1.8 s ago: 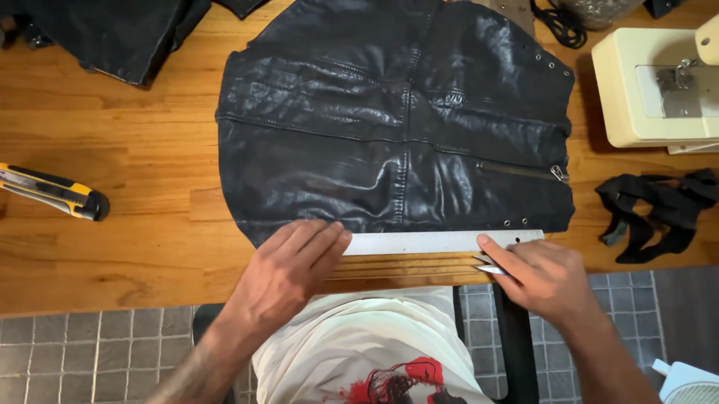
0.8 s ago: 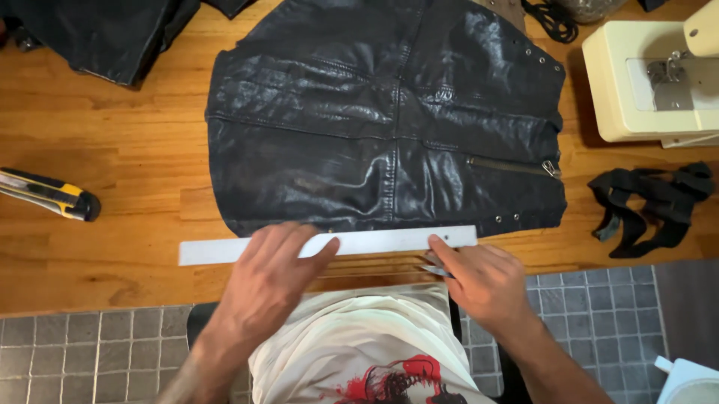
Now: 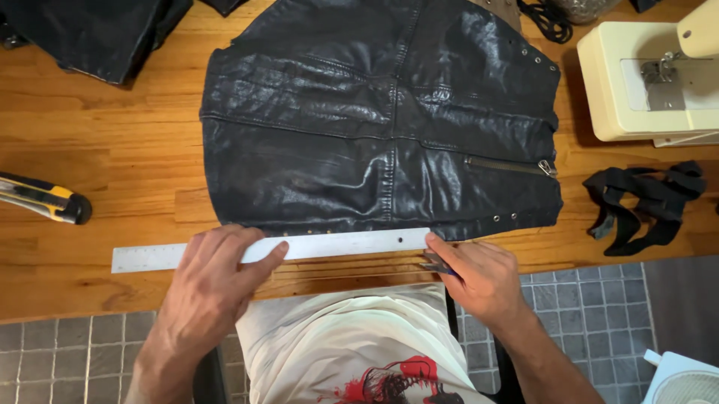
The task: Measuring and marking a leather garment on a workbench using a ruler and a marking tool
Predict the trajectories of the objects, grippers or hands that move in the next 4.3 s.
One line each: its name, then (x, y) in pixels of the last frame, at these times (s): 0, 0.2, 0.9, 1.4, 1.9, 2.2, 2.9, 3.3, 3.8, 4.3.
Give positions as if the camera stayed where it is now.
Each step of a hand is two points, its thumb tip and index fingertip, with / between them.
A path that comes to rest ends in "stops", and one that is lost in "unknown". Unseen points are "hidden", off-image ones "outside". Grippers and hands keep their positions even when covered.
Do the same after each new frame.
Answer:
white plastic ruler: (273, 248) (312, 262) (333, 208) (310, 220) (293, 216) (281, 215) (272, 212) (269, 211) (268, 222) (266, 224)
blue-handled thread snips: (443, 266) (429, 283) (452, 238) (468, 208) (465, 200) (460, 200) (440, 250) (428, 280) (434, 281) (437, 284)
left hand: (256, 262)/(285, 245) (338, 281)/(342, 263) (334, 208)/(359, 197) (335, 216)/(328, 215) (312, 215)/(311, 209) (304, 213)/(303, 210) (298, 205)/(299, 204) (302, 202)/(304, 204) (304, 214)/(303, 212) (301, 217)/(300, 214)
right hand: (442, 255)/(430, 239) (400, 286)/(417, 255) (440, 263)/(412, 256) (436, 217)/(444, 204) (432, 218)/(438, 206) (427, 216)/(433, 206) (424, 220)/(424, 220) (410, 278)/(417, 242) stops

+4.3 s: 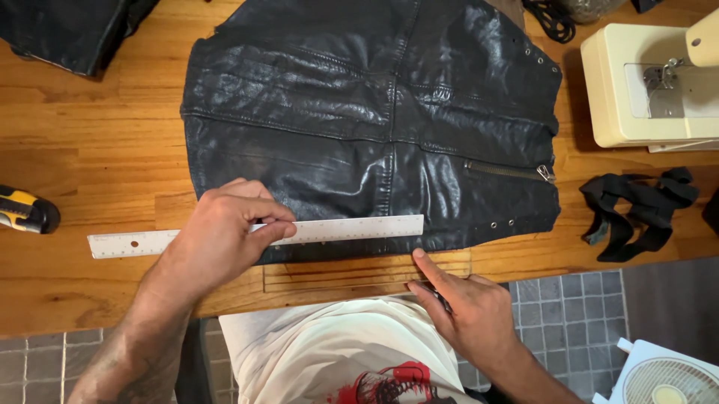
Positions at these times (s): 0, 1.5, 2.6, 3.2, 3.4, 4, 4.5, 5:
blue-handled thread snips: (437, 296) (448, 283) (431, 273) (434, 247) (435, 254) (415, 251) (410, 247) (417, 243)
right hand: (412, 289)/(419, 254) (436, 293)/(434, 258) (421, 285)/(433, 257) (427, 259)/(435, 227) (428, 267)/(436, 240) (407, 252)/(412, 247) (406, 251)/(415, 248) (404, 249)/(411, 244)

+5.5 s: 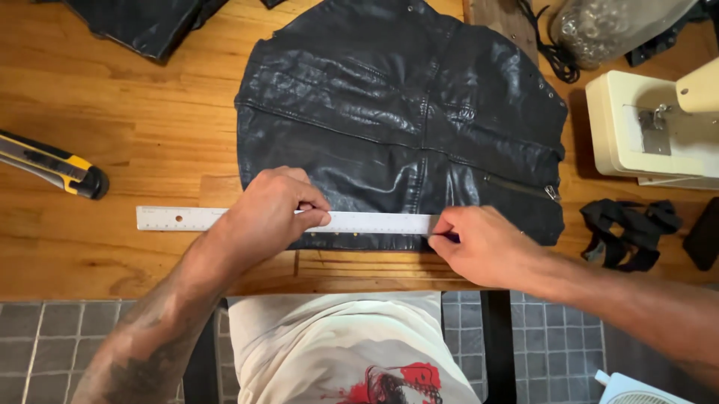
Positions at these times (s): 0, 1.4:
right hand: (433, 244)/(437, 241) (411, 235)/(412, 246)

